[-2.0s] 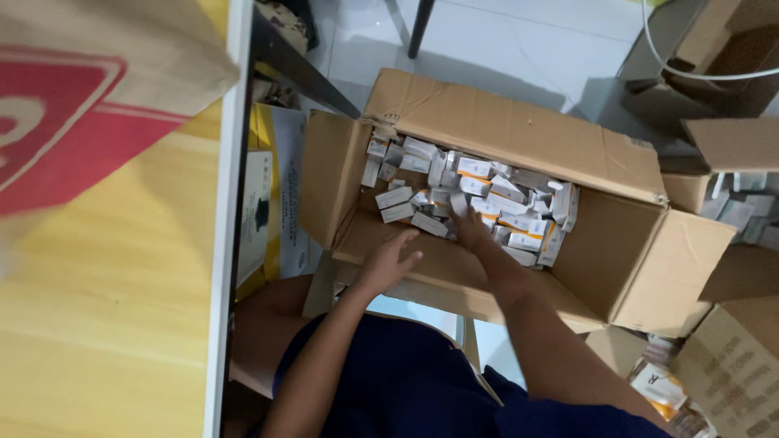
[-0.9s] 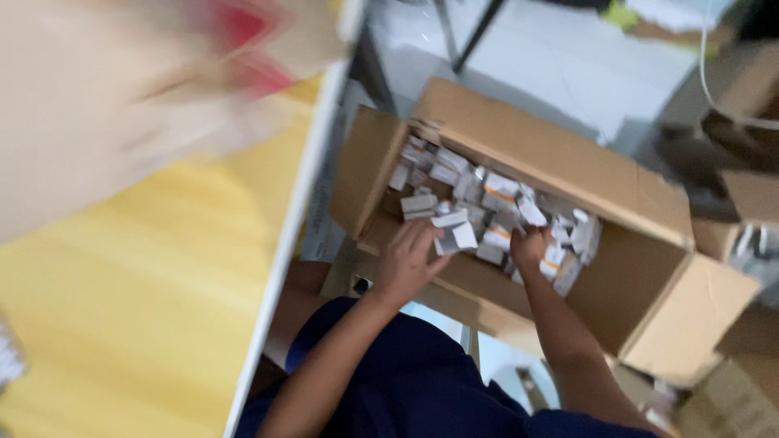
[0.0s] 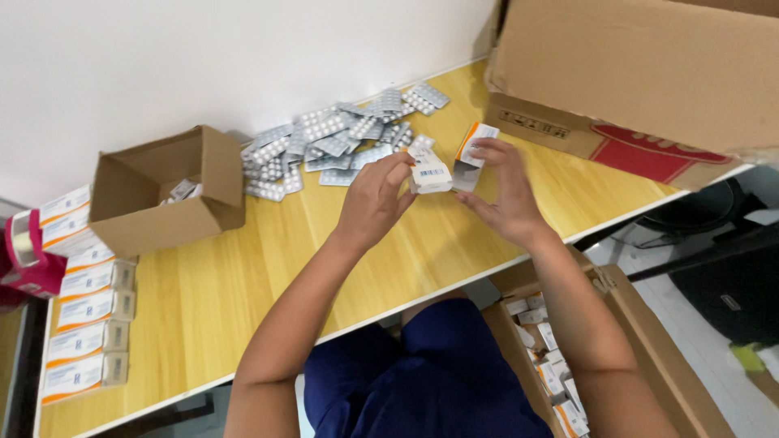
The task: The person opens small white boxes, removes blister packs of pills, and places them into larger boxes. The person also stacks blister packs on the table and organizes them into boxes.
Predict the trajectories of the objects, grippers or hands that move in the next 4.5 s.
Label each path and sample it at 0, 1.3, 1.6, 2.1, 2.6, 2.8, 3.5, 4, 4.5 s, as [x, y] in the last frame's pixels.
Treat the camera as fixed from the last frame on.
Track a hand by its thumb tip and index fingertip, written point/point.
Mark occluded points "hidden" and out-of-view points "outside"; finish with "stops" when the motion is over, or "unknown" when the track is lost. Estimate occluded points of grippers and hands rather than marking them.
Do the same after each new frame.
white and orange medicine box: [430, 174] [287, 159] [259, 164] [267, 174] [121, 185] [115, 208] [106, 219] [104, 212] [98, 206]
white and orange medicine box: [476, 150] [419, 38] stops
small open cardboard box: [168, 192] [168, 192] [168, 192] [168, 192] [168, 192] [170, 169] [160, 177] [156, 175] [144, 176]
left hand: [417, 188]/[409, 165] [284, 189]/[297, 170] [268, 188]/[272, 181] [280, 193]/[265, 173] [145, 178]/[106, 183] [131, 202]/[89, 201] [123, 215]/[83, 212] [122, 207]/[77, 207] [112, 195]/[70, 203]
right hand: [460, 195]/[476, 155] [303, 135]/[310, 129] [274, 146]/[270, 139] [280, 163]/[275, 167] [154, 124]/[153, 121] [182, 167]/[174, 160] [166, 171]/[146, 165] [163, 173]/[162, 169] [144, 95]/[131, 93]

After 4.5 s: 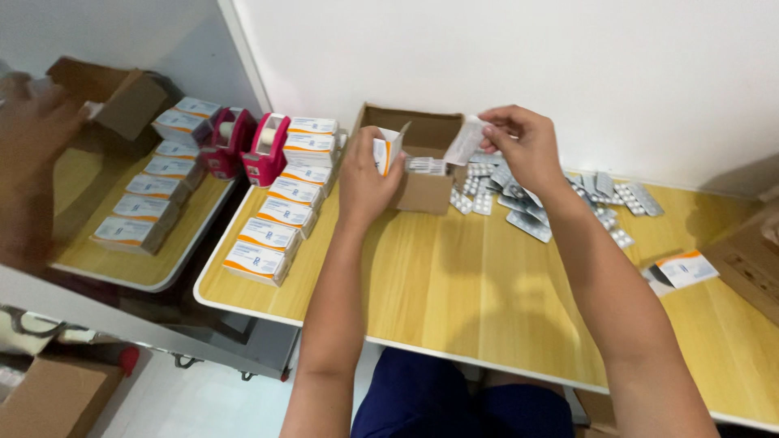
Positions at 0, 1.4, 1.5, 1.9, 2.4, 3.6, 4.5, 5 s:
white and orange medicine box: [386, 151] [535, 227] [534, 227] [532, 228] [528, 218] [524, 223] [517, 214] [455, 217]
folded paper leaflet: [465, 140] [559, 223] [559, 225] [555, 233] [592, 211] [545, 229] hidden hidden
left hand: [399, 153]/[379, 135] [550, 248]/[529, 216] [544, 249]/[526, 213] [536, 246]/[525, 212] [515, 235]/[523, 213] [517, 238]/[534, 198] [508, 230]/[517, 190] [452, 241]/[464, 197]
right hand: [486, 129]/[481, 120] [557, 226]/[553, 206] [560, 225]/[552, 202] [551, 234]/[551, 215] [611, 215]/[605, 209] [541, 241]/[544, 222] [540, 242]/[544, 230] [562, 235]/[568, 224]

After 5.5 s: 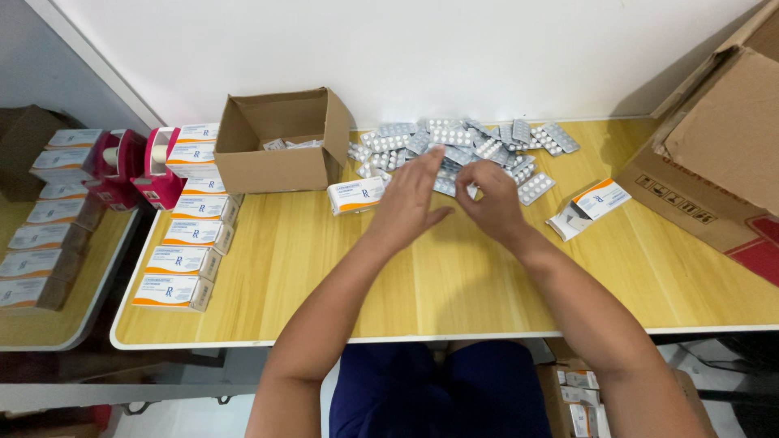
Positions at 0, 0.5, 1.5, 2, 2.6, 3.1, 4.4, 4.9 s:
stack of silver blister packs: hidden [413, 173] [421, 193] [405, 179] [415, 194] [435, 205] [429, 188] [422, 194]
left hand: [448, 209]/[440, 151] [420, 171]/[428, 163] [421, 169]/[425, 170] [424, 171]/[421, 174] [415, 172]/[420, 175] [454, 194]/[458, 192] [452, 185]/[448, 191] [432, 177]/[439, 189]
right hand: [456, 185]/[462, 182] [489, 188]/[495, 169] [458, 201]/[461, 183] [464, 185]/[468, 182] [496, 167]/[498, 158] [455, 193]/[449, 186] [451, 196]/[450, 181] [505, 172]/[507, 156]

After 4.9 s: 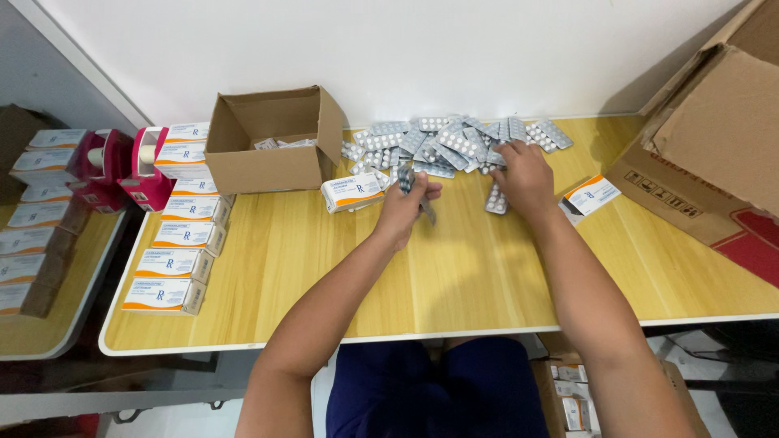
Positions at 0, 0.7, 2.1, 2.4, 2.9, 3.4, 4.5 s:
left hand: [424, 175]/[432, 187] [432, 174]/[436, 174] [433, 175]/[429, 170] stops
right hand: [496, 169]/[498, 153] [433, 225]/[440, 187] [447, 190]/[446, 173] [446, 196]/[442, 188] [443, 197]/[442, 190] [442, 196]/[442, 188] [434, 214]/[433, 186]

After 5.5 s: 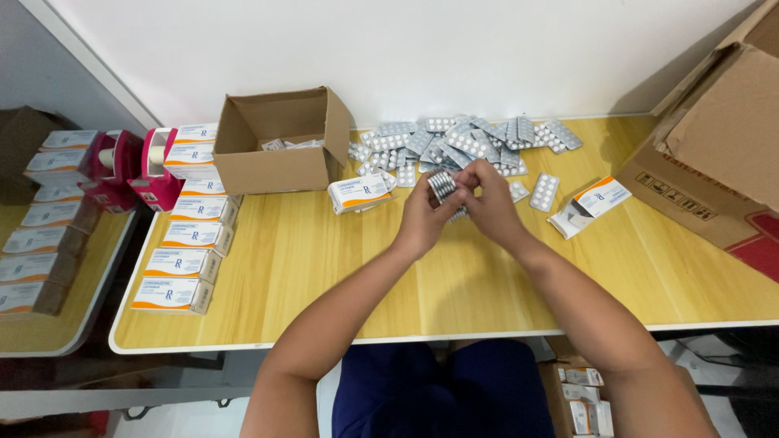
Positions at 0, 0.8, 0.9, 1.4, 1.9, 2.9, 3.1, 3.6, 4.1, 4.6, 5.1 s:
stack of silver blister packs: [447, 195] [422, 196] [419, 190] [422, 191] [432, 198] [426, 184] [440, 200] [449, 208] [431, 194] stops
left hand: [461, 192]/[453, 178] [431, 178]/[424, 176] [429, 175]/[421, 172] [433, 179]/[429, 178] [449, 194]/[445, 186] [447, 182]/[439, 173] [460, 200]/[459, 193] [463, 203]/[466, 198] [443, 180]/[440, 178] stops
right hand: [456, 187]/[462, 181] [442, 203]/[437, 190] [455, 196]/[448, 187] [506, 204]/[509, 176] [459, 184]/[448, 169] [453, 192]/[456, 171] [454, 239]/[445, 159] [438, 238]/[433, 172] [453, 194]/[449, 180] [454, 193]/[449, 185] [448, 200]/[447, 186]

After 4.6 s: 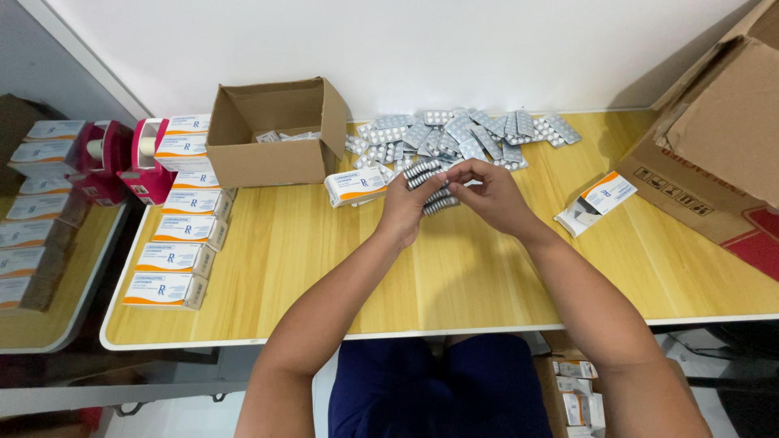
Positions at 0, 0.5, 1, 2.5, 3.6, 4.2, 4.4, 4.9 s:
white and orange medicine box: [355, 186] [355, 186] [355, 186] [355, 186] [373, 173] [407, 153] stops
stack of silver blister packs: [431, 187] [428, 188] [427, 187] [428, 185] [457, 164] [460, 166] [453, 175] [448, 179]
left hand: [439, 175]/[436, 173] [440, 177]/[438, 174] [441, 177]/[439, 174] [438, 174]/[433, 169] [383, 192]/[380, 147] [418, 181]/[419, 160] [421, 181]/[423, 155] [422, 178]/[431, 165]
right hand: [451, 187]/[446, 179] [445, 194]/[444, 180] [444, 196]/[446, 180] [427, 214]/[442, 176] [453, 177]/[462, 162] [472, 173]/[453, 164] [464, 178]/[450, 171] [456, 186]/[453, 156]

